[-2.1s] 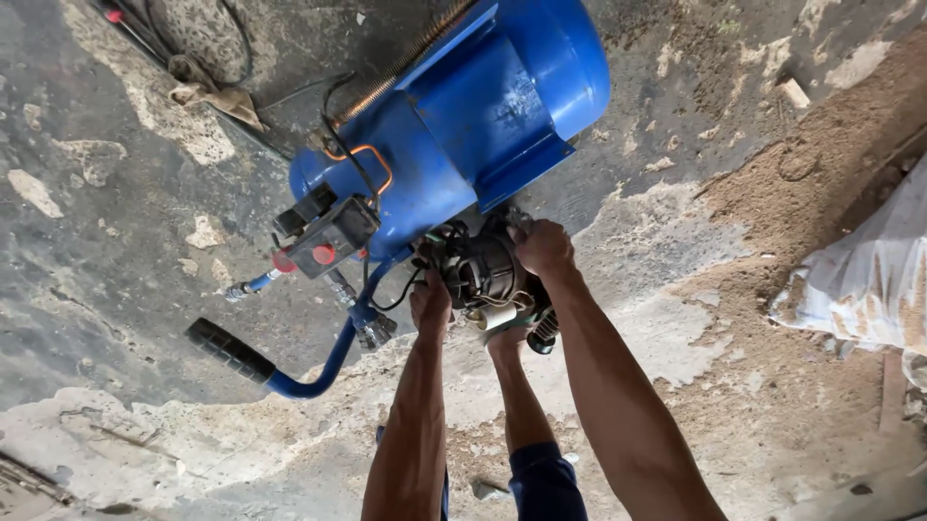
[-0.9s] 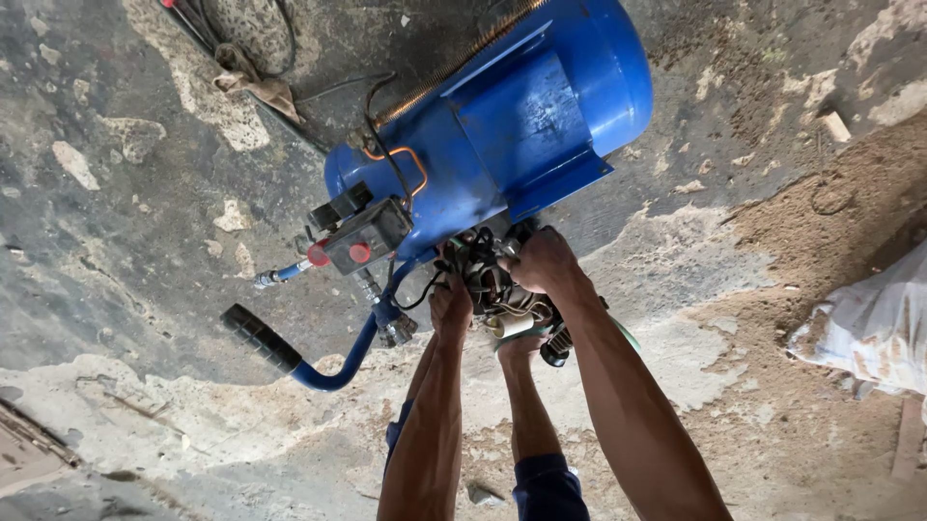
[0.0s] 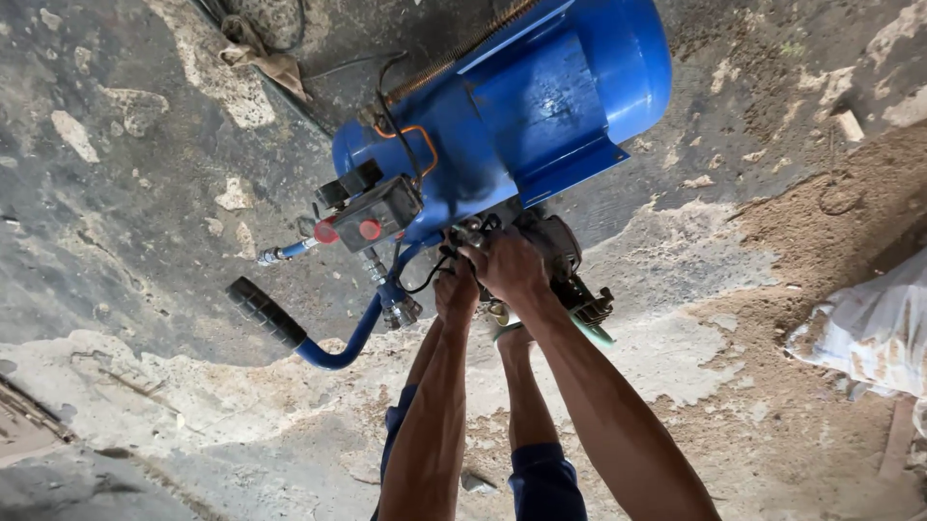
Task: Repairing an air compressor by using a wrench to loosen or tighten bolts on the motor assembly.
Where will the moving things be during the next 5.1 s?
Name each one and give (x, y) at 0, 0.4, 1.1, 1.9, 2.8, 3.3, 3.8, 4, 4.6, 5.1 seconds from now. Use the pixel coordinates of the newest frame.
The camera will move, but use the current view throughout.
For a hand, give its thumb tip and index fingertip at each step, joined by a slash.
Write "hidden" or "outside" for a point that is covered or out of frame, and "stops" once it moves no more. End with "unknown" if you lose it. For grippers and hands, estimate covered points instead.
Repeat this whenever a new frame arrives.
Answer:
metal air blow gun with green hose: (472, 239) (522, 327) (602, 233) (560, 209) (549, 224) (563, 228) (570, 220) (564, 215) (591, 241) (584, 223)
left hand: (466, 270)/(461, 271) (464, 276)/(456, 262) (469, 263)/(464, 268) (470, 281)/(468, 278) (479, 281)/(474, 275) (482, 272)/(482, 279) (493, 270)/(489, 277) (491, 261)/(491, 275) (499, 270)/(486, 280) (490, 271)/(480, 280)
right hand: (467, 247)/(493, 257) (502, 332)/(521, 335) (594, 236)/(589, 265) (552, 221)/(570, 232) (559, 244)/(568, 234) (589, 239)/(585, 231) (582, 215)/(589, 207) (595, 204)/(592, 197) (600, 233)/(590, 226) (606, 221)/(601, 220)

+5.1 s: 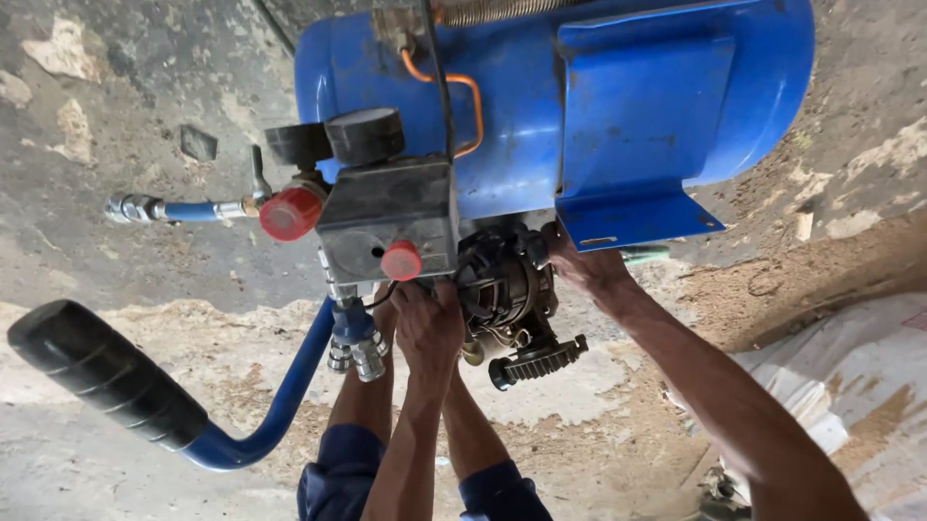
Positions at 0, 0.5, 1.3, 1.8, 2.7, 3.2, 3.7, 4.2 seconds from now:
compressor motor and pump assembly: (501, 287) (494, 309) (487, 308) (493, 295) (503, 288) (511, 289) stops
metal air blow gun with green hose: (539, 243) (536, 265) (557, 234) (574, 232) (542, 245) (561, 257) (579, 264) (591, 289)
left hand: (441, 288)/(423, 295) (446, 281)/(424, 291) (446, 282)/(423, 290) (451, 278)/(432, 284) (460, 276)/(433, 280) (457, 278)/(419, 268) (459, 277)/(418, 264) (458, 271)/(421, 262)
right hand: (563, 248)/(558, 245) (561, 283)/(558, 266) (547, 250)/(563, 246) (589, 256)/(574, 246) (538, 263)/(562, 267) (550, 270)/(572, 277) (561, 282)/(588, 292) (573, 306)/(594, 317)

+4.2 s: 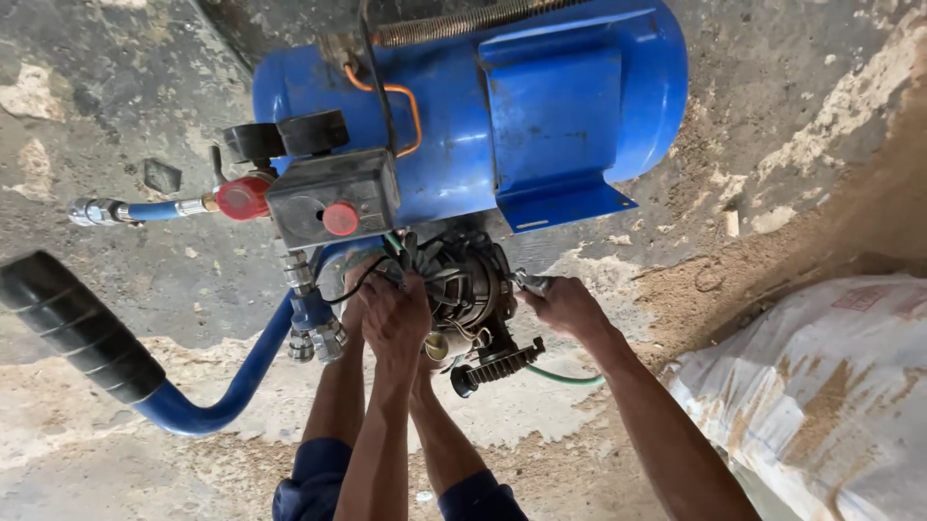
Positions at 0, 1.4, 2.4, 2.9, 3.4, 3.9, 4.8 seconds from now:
metal air blow gun with green hose: (532, 284) (551, 302) (520, 342) (539, 321) (531, 339) (523, 346) (523, 318)
left hand: (407, 278)/(372, 275) (411, 270)/(395, 285) (409, 269)/(387, 282) (406, 276)/(391, 287) (413, 274)/(377, 275) (421, 278)/(382, 275) (416, 278)/(386, 279)
right hand: (517, 300)/(539, 311) (534, 318)/(545, 323) (508, 349)/(531, 344) (530, 332)/(550, 329) (525, 353)/(546, 355) (529, 362)/(540, 354) (522, 330)/(538, 331)

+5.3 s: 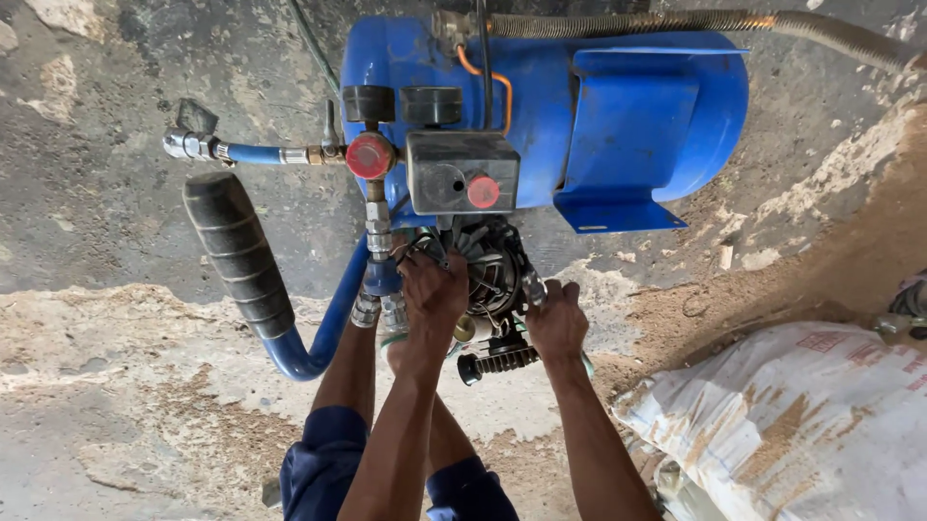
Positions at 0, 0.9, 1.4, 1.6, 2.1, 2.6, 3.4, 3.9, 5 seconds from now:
compressor motor and pump assembly: (487, 278) (489, 274) (498, 276) (494, 276) (487, 275) (483, 271) (495, 272) (464, 275) (429, 297)
metal air blow gun with green hose: (533, 287) (531, 293) (547, 355) (507, 392) (540, 381) (566, 348) (440, 354) (425, 382) (283, 384)
left hand: (455, 255)/(423, 256) (449, 252)/(408, 244) (453, 248)/(418, 240) (449, 244)/(431, 251) (422, 247)/(417, 235) (423, 260)/(421, 240) (452, 222)/(437, 243) (410, 245)/(414, 249) (389, 270)/(395, 260)
right hand: (532, 302)/(545, 295) (533, 305)/(544, 293) (534, 367)/(551, 371) (502, 391)/(500, 387) (527, 369)/(517, 387) (555, 333)/(536, 356) (429, 349)/(431, 363) (417, 374)/(424, 372) (434, 336)/(443, 348)

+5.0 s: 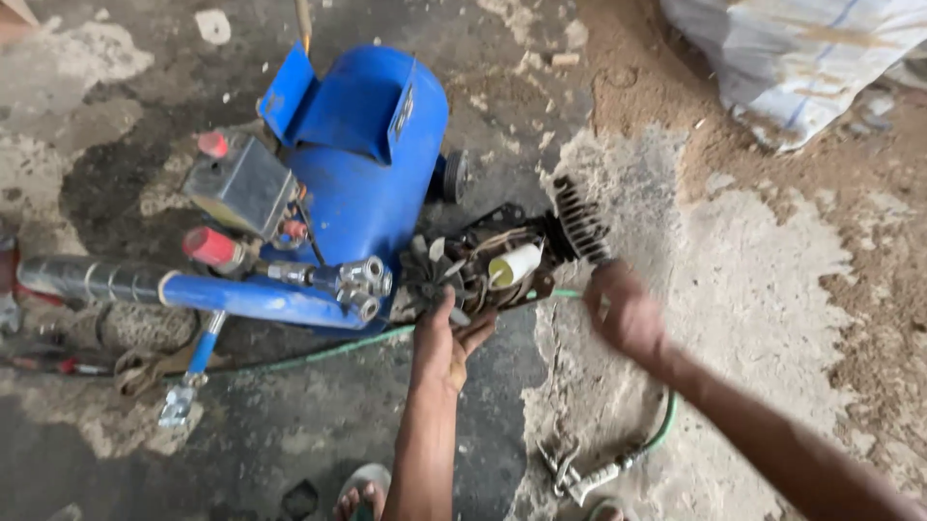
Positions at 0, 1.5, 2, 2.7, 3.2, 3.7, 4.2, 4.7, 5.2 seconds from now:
compressor motor and pump assembly: (501, 260) (549, 235) (557, 220) (559, 214) (556, 211) (544, 211) (541, 203) (564, 220) (566, 204)
left hand: (446, 287)/(462, 293) (519, 213)/(497, 183) (521, 188)/(506, 164) (524, 177)/(505, 130) (526, 171)/(511, 122) (514, 167)/(497, 131) (510, 159)/(495, 128) (533, 174)/(524, 142) (536, 162)/(522, 129)
right hand: (588, 283)/(601, 272) (610, 213)/(613, 207) (612, 196)/(636, 219) (674, 197)/(694, 179) (625, 489)/(633, 501) (609, 336)/(624, 335) (555, 404)/(562, 395) (562, 344)/(539, 369) (545, 396)/(559, 406)

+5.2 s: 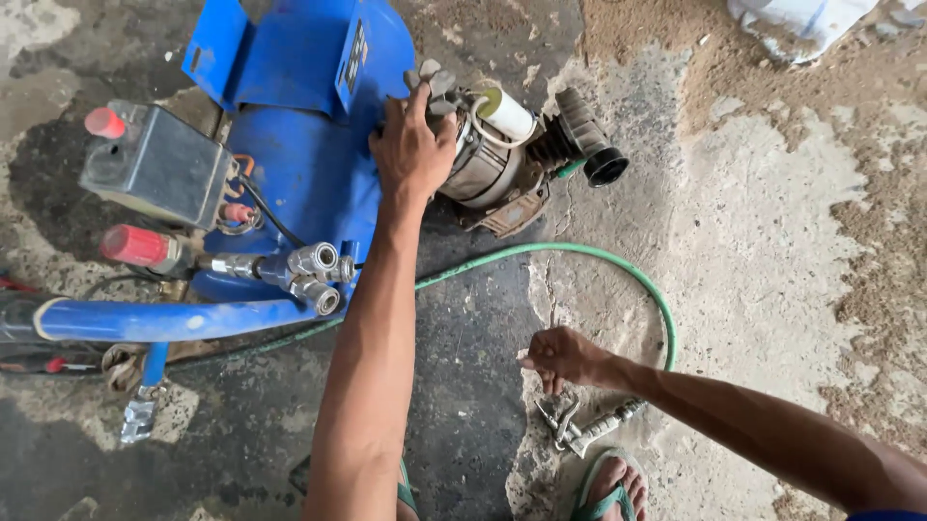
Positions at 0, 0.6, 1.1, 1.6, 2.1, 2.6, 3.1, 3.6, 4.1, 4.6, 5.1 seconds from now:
compressor motor and pump assembly: (495, 156) (493, 148) (487, 153) (479, 169) (481, 176) (457, 164) (460, 164) (452, 153) (460, 158) (471, 157) (475, 146)
metal air blow gun with green hose: (584, 433) (584, 433) (599, 433) (719, 203) (665, 192) (489, 255) (413, 291) (419, 215) (453, 210) (435, 233) (423, 206)
left hand: (450, 117)/(427, 84) (451, 104)/(425, 69) (439, 112)/(412, 79) (431, 129)/(402, 101) (430, 135)/(404, 107) (411, 134)/(384, 106) (413, 130)/(389, 106) (411, 136)/(385, 111) (429, 141)/(394, 111) (440, 145)/(402, 107) (442, 135)/(406, 99)
right hand: (524, 366)/(540, 372) (582, 464)/(526, 408) (591, 439)/(563, 394) (648, 218)/(659, 211) (633, 204)/(654, 201) (488, 239)/(493, 214) (451, 272)/(441, 243) (446, 222)/(450, 205) (467, 211)/(472, 193) (455, 240)/(450, 212) (428, 218)/(445, 207)

